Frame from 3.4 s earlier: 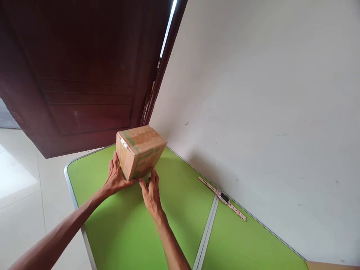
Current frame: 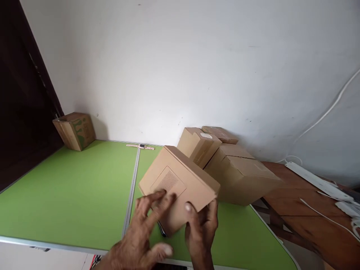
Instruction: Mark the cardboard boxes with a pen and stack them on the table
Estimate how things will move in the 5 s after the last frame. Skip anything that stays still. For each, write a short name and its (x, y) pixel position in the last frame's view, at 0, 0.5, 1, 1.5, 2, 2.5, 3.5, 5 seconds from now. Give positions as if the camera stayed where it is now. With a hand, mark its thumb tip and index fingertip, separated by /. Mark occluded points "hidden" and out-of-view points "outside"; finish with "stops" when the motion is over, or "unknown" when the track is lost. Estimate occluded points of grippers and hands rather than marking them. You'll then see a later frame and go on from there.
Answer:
pen: (158, 182) (158, 182) (158, 182) (158, 182) (158, 182) (158, 183) (156, 203) (155, 209)
flat brown box with a printed drawing: (177, 187) (164, 215) (154, 195) (129, 244) outside (125, 269) (134, 261) (138, 260)
left hand: (170, 247)/(165, 195) (130, 197)/(140, 182) (125, 212)/(126, 187) (111, 211)/(111, 198) (104, 223)/(100, 210) (113, 223)/(108, 203) (123, 234)/(112, 198) (123, 240)/(111, 202)
right hand: (186, 202)/(199, 186) (182, 189)/(172, 186) (161, 207)/(160, 187) (137, 213)/(146, 197) (112, 224)/(113, 217) (157, 187)/(160, 189) (155, 201)/(147, 198) (145, 206)/(144, 212)

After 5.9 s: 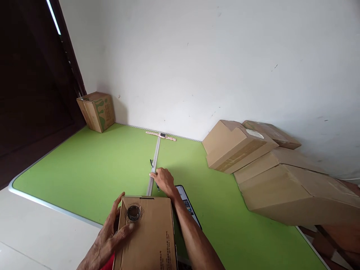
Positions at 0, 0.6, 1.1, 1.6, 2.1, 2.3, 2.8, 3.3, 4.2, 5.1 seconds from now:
black smartphone: (188, 208) (189, 219) (236, 244) outside (166, 269) (188, 243) (194, 201) (189, 204) (190, 199) (190, 199)
flat brown box with a printed drawing: (146, 234) (150, 247) (156, 249) (165, 248) (174, 247) (158, 257) (152, 252) (152, 255) (91, 219) (108, 133)
left hand: (132, 216)/(124, 193) (133, 222)/(124, 195) (145, 216)/(138, 194) unknown
right hand: (150, 174)/(153, 174) (178, 219)/(186, 214) (217, 233)/(209, 213) (171, 226)/(145, 225) (178, 232)/(152, 230) (202, 218)/(175, 209) (194, 191)/(191, 194) (191, 207)/(193, 204) (133, 198)/(127, 176) unknown

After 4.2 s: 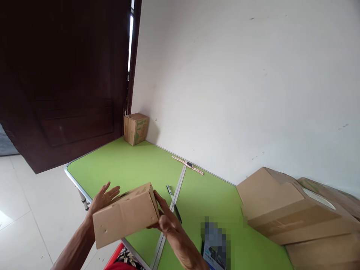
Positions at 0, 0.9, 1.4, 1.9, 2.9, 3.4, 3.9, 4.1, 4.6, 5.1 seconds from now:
flat brown box with a printed drawing: (127, 214) (142, 146) (145, 135) stops
plain taped cardboard box: (335, 256) (335, 256) (335, 256) (335, 256) outside hidden outside (240, 237) (230, 239) (222, 219)
left hand: (110, 179)/(119, 183) (130, 134)/(126, 133) unknown

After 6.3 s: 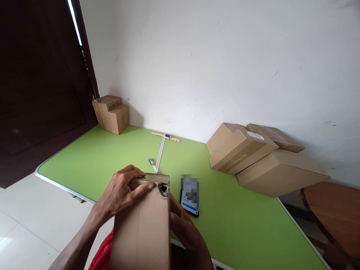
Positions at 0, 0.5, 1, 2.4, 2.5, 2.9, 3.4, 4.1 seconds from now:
pen: (154, 167) (154, 167) (154, 167) (154, 167) (154, 167) (164, 164) (185, 208) (201, 197)
plain taped cardboard box: (142, 224) (138, 230) (137, 224) (134, 227) stops
left hand: (152, 183)/(149, 179) (151, 190)/(143, 189) (149, 191)/(146, 191) (146, 189)/(140, 192) (147, 189)/(140, 192) (150, 206)/(141, 188) (152, 205)/(140, 191) (151, 204)/(138, 191)
right hand: (170, 216)/(160, 193) (159, 195)/(160, 179) (157, 195)/(157, 179) (163, 175)/(157, 173) (160, 171)/(160, 173) (160, 168)/(162, 172) (166, 197)/(162, 194) (182, 185)/(177, 189)

